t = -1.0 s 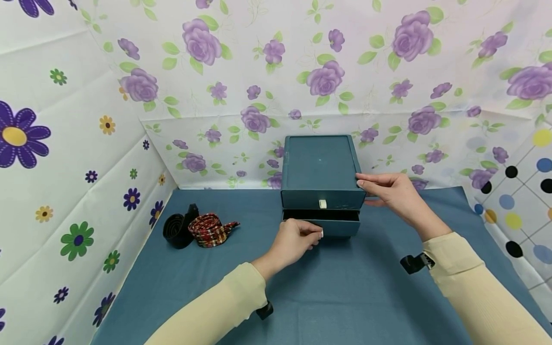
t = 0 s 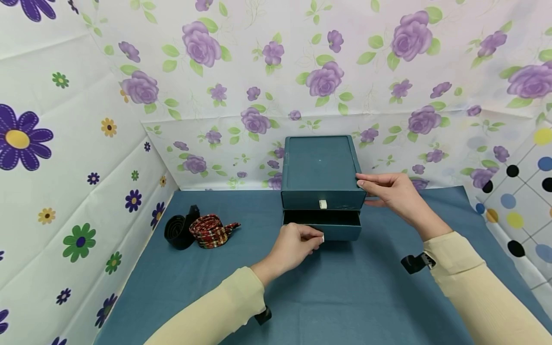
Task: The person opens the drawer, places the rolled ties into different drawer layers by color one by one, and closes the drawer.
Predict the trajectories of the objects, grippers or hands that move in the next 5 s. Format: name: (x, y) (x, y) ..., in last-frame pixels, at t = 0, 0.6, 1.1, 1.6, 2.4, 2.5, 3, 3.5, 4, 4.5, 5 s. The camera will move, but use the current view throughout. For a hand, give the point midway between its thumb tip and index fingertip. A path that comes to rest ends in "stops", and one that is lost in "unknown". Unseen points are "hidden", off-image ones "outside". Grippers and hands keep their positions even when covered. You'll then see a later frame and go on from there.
left hand: (319, 237) (320, 240) (321, 244) (322, 248) (323, 254) (323, 254) (324, 257) (313, 227) (265, 186) (238, 192) (225, 215)

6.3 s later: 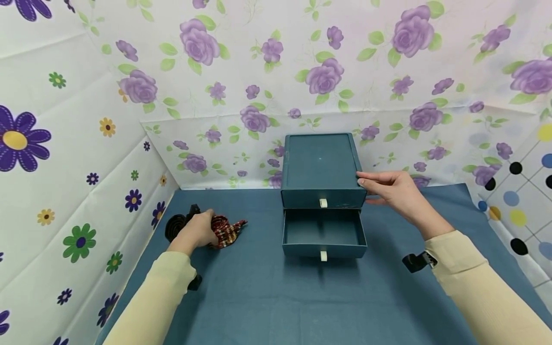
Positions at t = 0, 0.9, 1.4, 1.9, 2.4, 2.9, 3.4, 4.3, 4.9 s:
rolled red plaid tie: (221, 231) (236, 185) (248, 173) (270, 184) (297, 202) (310, 217) (310, 220) (310, 224) (316, 222)
left hand: (216, 227) (229, 186) (241, 173) (267, 184) (292, 203) (306, 217) (305, 220) (305, 225) (311, 222)

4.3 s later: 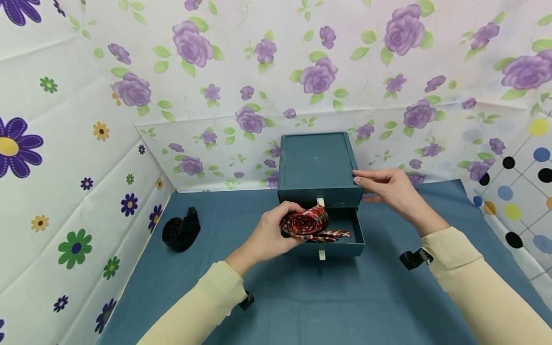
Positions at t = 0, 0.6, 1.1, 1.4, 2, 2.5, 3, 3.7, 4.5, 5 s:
rolled red plaid tie: (306, 223) (313, 221) (321, 221) (321, 222) (320, 221) (322, 220) stops
left hand: (302, 224) (308, 221) (312, 223) (312, 223) (308, 222) (305, 217) (312, 226) (320, 250) stops

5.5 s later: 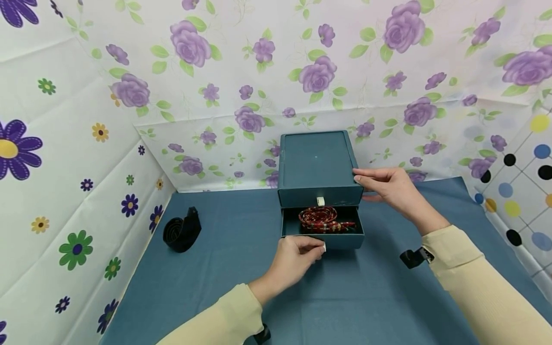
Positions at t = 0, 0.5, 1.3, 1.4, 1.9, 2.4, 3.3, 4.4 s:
teal drawer with cream tab: (323, 234) (322, 229) (321, 225) (321, 225) (321, 223) (321, 221) stops
left hand: (320, 245) (320, 239) (319, 233) (319, 233) (319, 230) (318, 227) (318, 222) (317, 218)

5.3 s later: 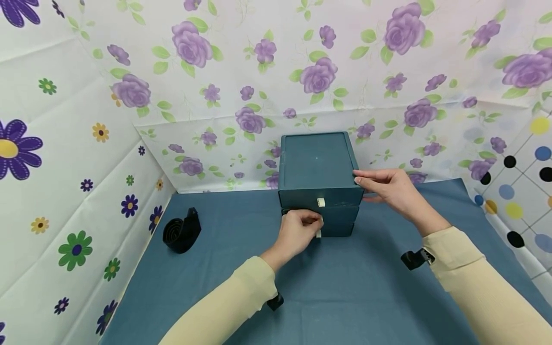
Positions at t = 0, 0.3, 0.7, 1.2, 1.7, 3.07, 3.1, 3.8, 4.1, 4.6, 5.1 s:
teal drawer with cream tab: (323, 231) (323, 231) (323, 231) (320, 230) (320, 231) (320, 234) (320, 234) (321, 238) (321, 239) (321, 242) (321, 245)
left hand: (318, 218) (318, 223) (312, 232) (316, 232) (315, 232) (316, 239) (316, 239) (317, 247) (317, 250) (318, 255) (319, 260)

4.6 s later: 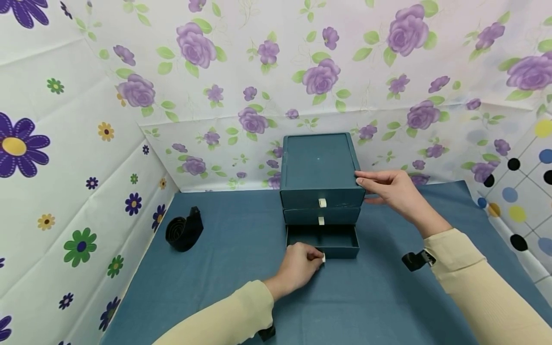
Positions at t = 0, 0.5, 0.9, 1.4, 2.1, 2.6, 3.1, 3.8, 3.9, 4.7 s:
left hand: (319, 256) (320, 260) (321, 263) (321, 266) (321, 273) (325, 243) (263, 170) (203, 185) (199, 191) (184, 217)

